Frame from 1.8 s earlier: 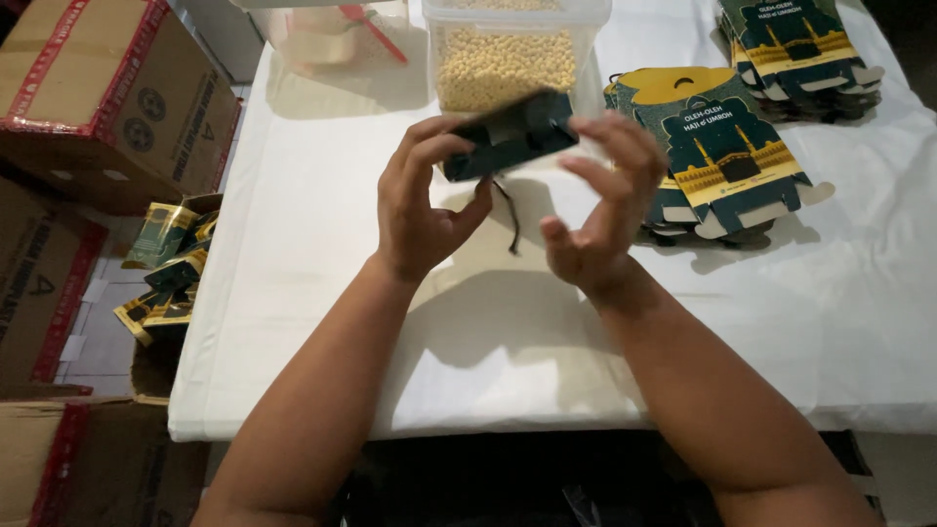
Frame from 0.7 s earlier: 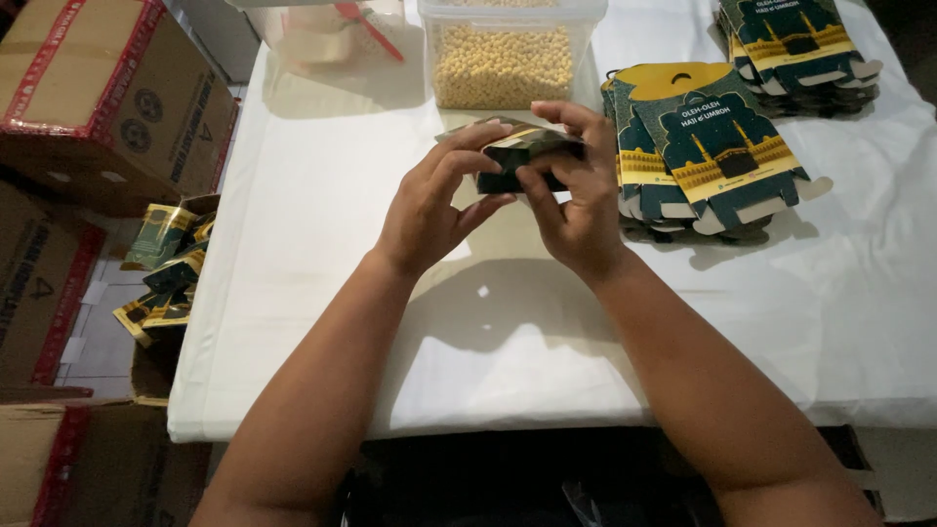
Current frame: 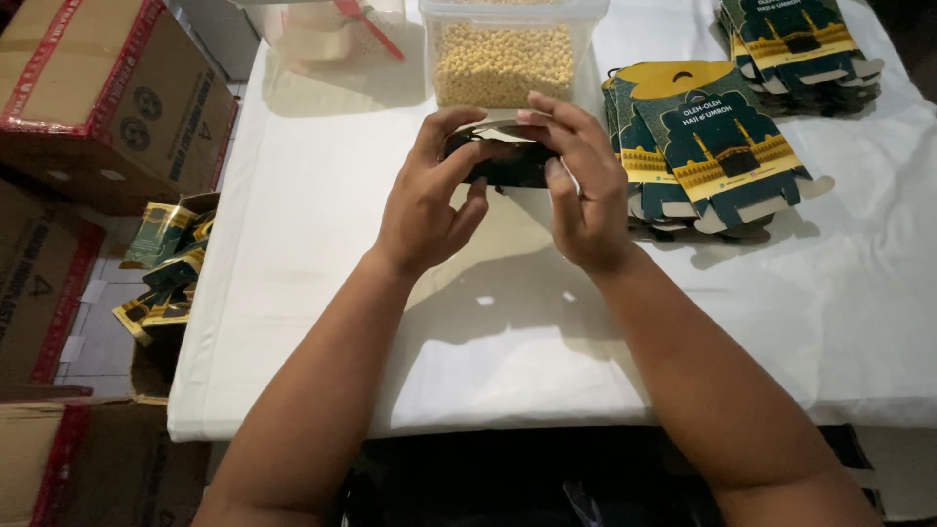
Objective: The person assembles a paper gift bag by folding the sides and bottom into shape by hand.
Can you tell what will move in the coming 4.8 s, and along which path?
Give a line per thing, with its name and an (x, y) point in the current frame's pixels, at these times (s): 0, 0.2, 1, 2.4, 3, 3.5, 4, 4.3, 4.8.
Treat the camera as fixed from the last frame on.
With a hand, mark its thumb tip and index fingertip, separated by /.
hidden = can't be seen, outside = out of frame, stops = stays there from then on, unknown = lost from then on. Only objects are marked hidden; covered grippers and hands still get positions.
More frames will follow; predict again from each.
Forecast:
green and yellow paper gift bag: (501, 154) (494, 154) (486, 161) (489, 137) (493, 141) (512, 175) (520, 161) (519, 160) (513, 157)
left hand: (473, 179)/(502, 148) (506, 185)/(499, 160) (511, 189)/(503, 169) (456, 146)/(441, 112) (497, 207)/(448, 105) (529, 234)/(489, 156) (515, 213)/(497, 178) (514, 215)/(489, 174) (529, 210)/(493, 157)
right hand: (556, 159)/(521, 118) (529, 171)/(513, 124) (509, 171)/(512, 163) (540, 176)/(545, 118) (493, 209)/(521, 149) (556, 230)/(528, 153) (514, 189)/(543, 115) (528, 183)/(539, 116) (525, 188)/(547, 105)

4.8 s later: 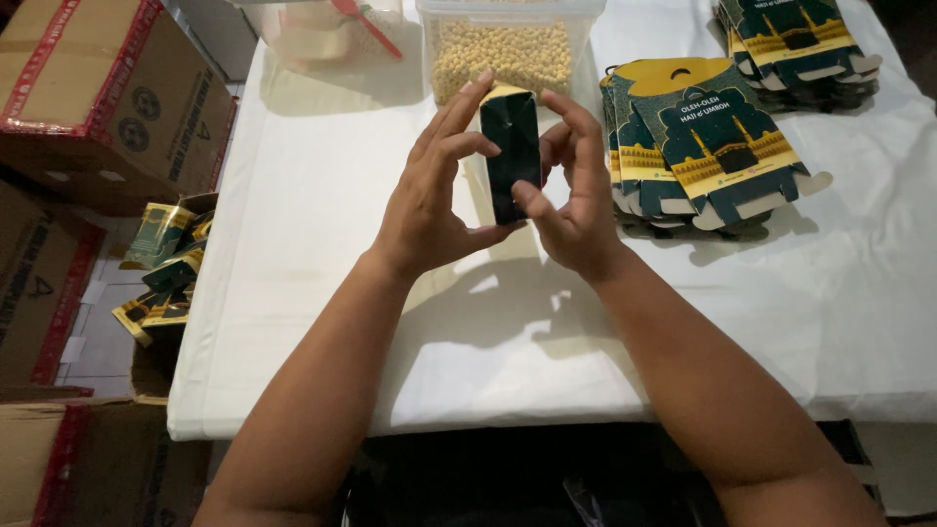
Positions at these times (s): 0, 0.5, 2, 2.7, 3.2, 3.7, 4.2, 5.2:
green and yellow paper gift bag: (511, 154) (498, 157) (511, 112) (502, 132) (485, 142) (508, 168) (490, 160) (482, 167)
left hand: (528, 207)/(491, 154) (486, 182)/(440, 91) (463, 144)/(433, 99) (508, 193)/(453, 93) (509, 189)/(430, 84) (517, 197)/(482, 109) (457, 165)/(424, 79) (452, 149)/(434, 141)
right hand: (523, 185)/(545, 102) (521, 185)/(553, 117) (537, 144)/(639, 66) (546, 150)/(551, 101) (583, 131)/(569, 108) (535, 197)/(508, 158) (538, 156)/(526, 132) (517, 169)/(534, 146)

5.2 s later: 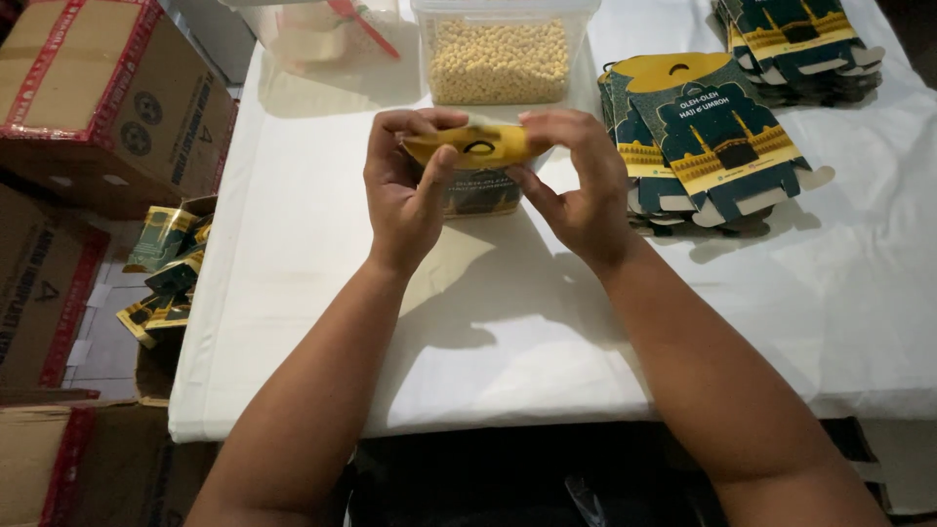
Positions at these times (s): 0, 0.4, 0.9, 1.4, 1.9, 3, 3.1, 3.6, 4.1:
green and yellow paper gift bag: (477, 164) (476, 172) (487, 173) (486, 172) (47, 199) hidden hidden hidden hidden
green and yellow paper gift bag: (722, 136) (722, 136) (722, 136) (722, 136) (722, 136) (722, 136) (722, 136) (717, 123) (577, 58)
left hand: (446, 146)/(429, 138) (471, 161)/(439, 181) (474, 162)/(441, 182) (451, 215)/(452, 123) (51, 227)/(20, 231) (488, 150)/(472, 128) (497, 179)/(481, 149) (481, 170)/(483, 153) (386, 108)/(485, 147)
right hand: (513, 165)/(529, 142) (491, 182)/(511, 156) (547, 154)/(526, 161) (545, 165)/(515, 137) (476, 208)/(467, 179) (485, 195)/(488, 172) (512, 174)/(518, 158) (727, 152)/(721, 137) (660, 61)/(645, 47)

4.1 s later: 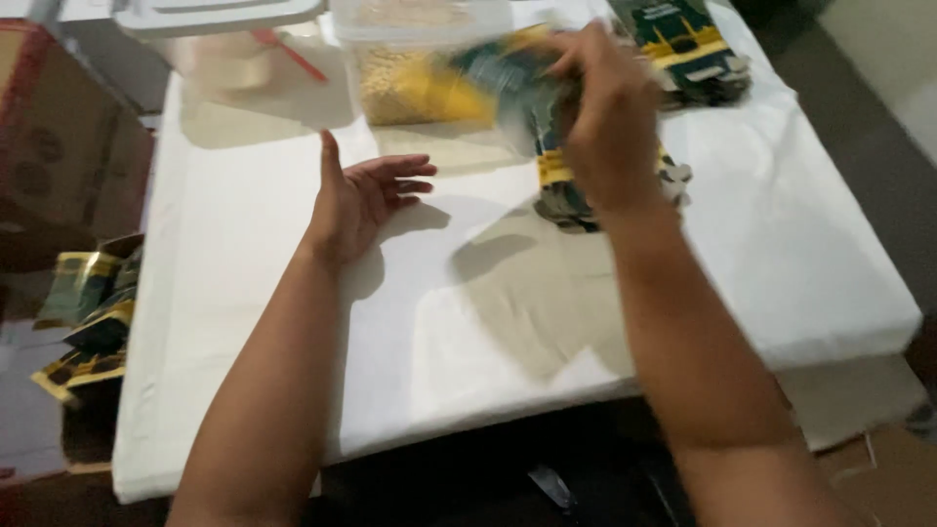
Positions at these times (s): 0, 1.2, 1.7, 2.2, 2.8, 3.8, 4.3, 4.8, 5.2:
green and yellow paper gift bag: (498, 81) (375, 120) (416, 131) (419, 134) (402, 128) (414, 128) (409, 130) (405, 138) (428, 116)
left hand: (324, 132)/(424, 163) (432, 204)/(340, 119) (453, 199)/(327, 98) (390, 168)/(389, 138) (410, 176)/(408, 133) (426, 201)/(389, 129) (419, 193)/(423, 174) (401, 205)/(355, 171) (402, 173)/(376, 114)
right hand: (569, 80)/(555, 69) (442, 239)/(422, 116) (440, 173)/(454, 127) (452, 164)/(442, 126) (438, 201)/(470, 149) (441, 178)/(436, 161) (425, 182)/(425, 170) (417, 213)/(454, 169) (472, 142)/(477, 113)

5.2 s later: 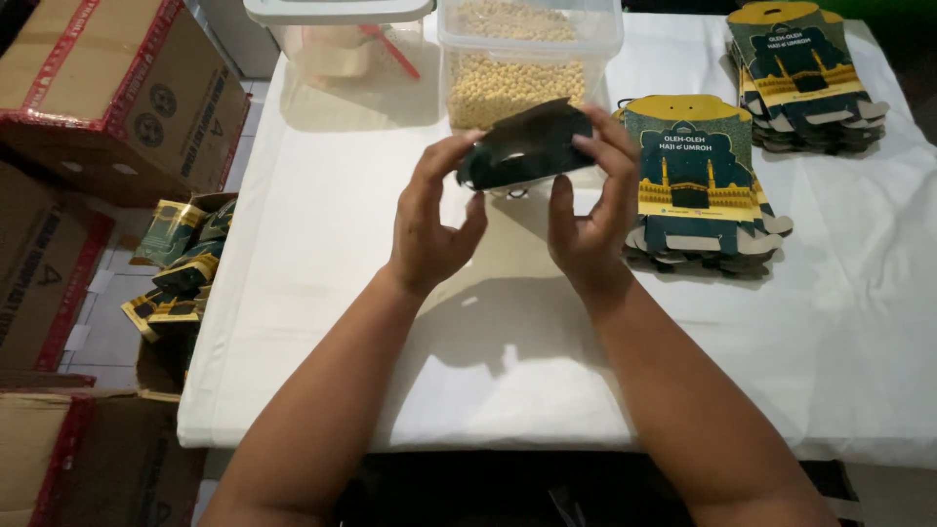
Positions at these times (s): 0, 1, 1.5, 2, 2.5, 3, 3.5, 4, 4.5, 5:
green and yellow paper gift bag: (524, 146) (519, 147) (519, 148) (517, 145) (520, 164) (518, 162) (499, 169) (487, 165) (481, 171) (485, 154)
left hand: (482, 191)/(470, 133) (506, 200)/(490, 180) (508, 206)/(496, 188) (489, 186)/(470, 153) (493, 194)/(496, 175) (517, 202)/(508, 171) (486, 189)/(504, 169) (494, 197)/(501, 178) (495, 189)/(490, 186) (487, 182)/(475, 152)
right hand: (562, 174)/(573, 145) (517, 201)/(533, 193) (514, 199)/(513, 186) (497, 234)/(508, 194) (515, 184)/(539, 146) (510, 182)/(521, 179) (548, 178)/(524, 137) (510, 180)/(512, 165) (509, 198)/(502, 158) (517, 178)/(531, 144)

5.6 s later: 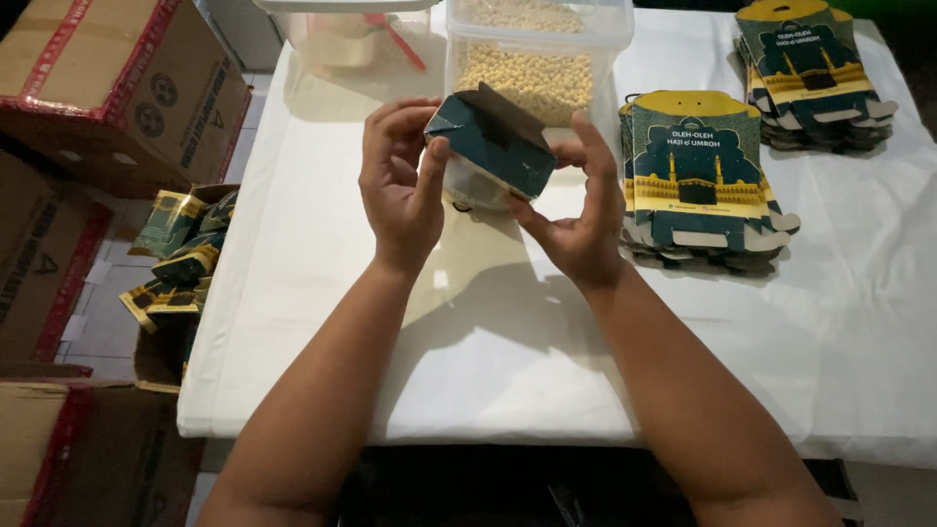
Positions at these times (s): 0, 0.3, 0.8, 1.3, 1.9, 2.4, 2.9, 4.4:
green and yellow paper gift bag: (490, 149) (500, 167) (525, 180) (525, 167) (527, 166) (522, 153) (505, 163) (518, 105)
left hand: (438, 141)/(433, 115) (460, 178)/(463, 113) (518, 240)/(518, 175) (517, 210)/(501, 179) (514, 214)/(503, 176) (534, 216)/(516, 146) (508, 190)/(481, 128) (449, 139)/(414, 110)
right hand: (512, 200)/(579, 127) (501, 254)/(530, 170) (562, 244)/(549, 152) (523, 189)/(553, 123) (544, 185)/(554, 126) (511, 222)/(566, 118) (523, 196)/(565, 119) (553, 154)/(647, 92)

